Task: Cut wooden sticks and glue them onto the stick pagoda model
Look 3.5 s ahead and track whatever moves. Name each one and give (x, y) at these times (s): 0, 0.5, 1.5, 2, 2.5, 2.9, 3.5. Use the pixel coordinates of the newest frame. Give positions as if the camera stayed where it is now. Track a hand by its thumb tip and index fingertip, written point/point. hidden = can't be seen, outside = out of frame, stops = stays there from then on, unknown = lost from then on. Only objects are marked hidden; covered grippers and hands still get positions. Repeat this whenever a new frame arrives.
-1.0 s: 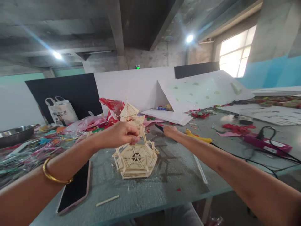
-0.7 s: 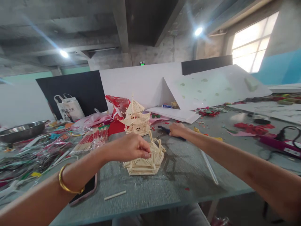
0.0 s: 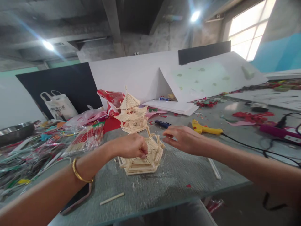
left hand: (144, 159)/(143, 161) (142, 158)/(144, 162) (139, 155)/(140, 161) (138, 154)/(139, 159) (136, 153)/(139, 159) (135, 154)/(139, 160) (140, 154)/(140, 159)
right hand: (164, 139)/(165, 140) (162, 144)/(161, 144) (151, 155)/(150, 154) stops

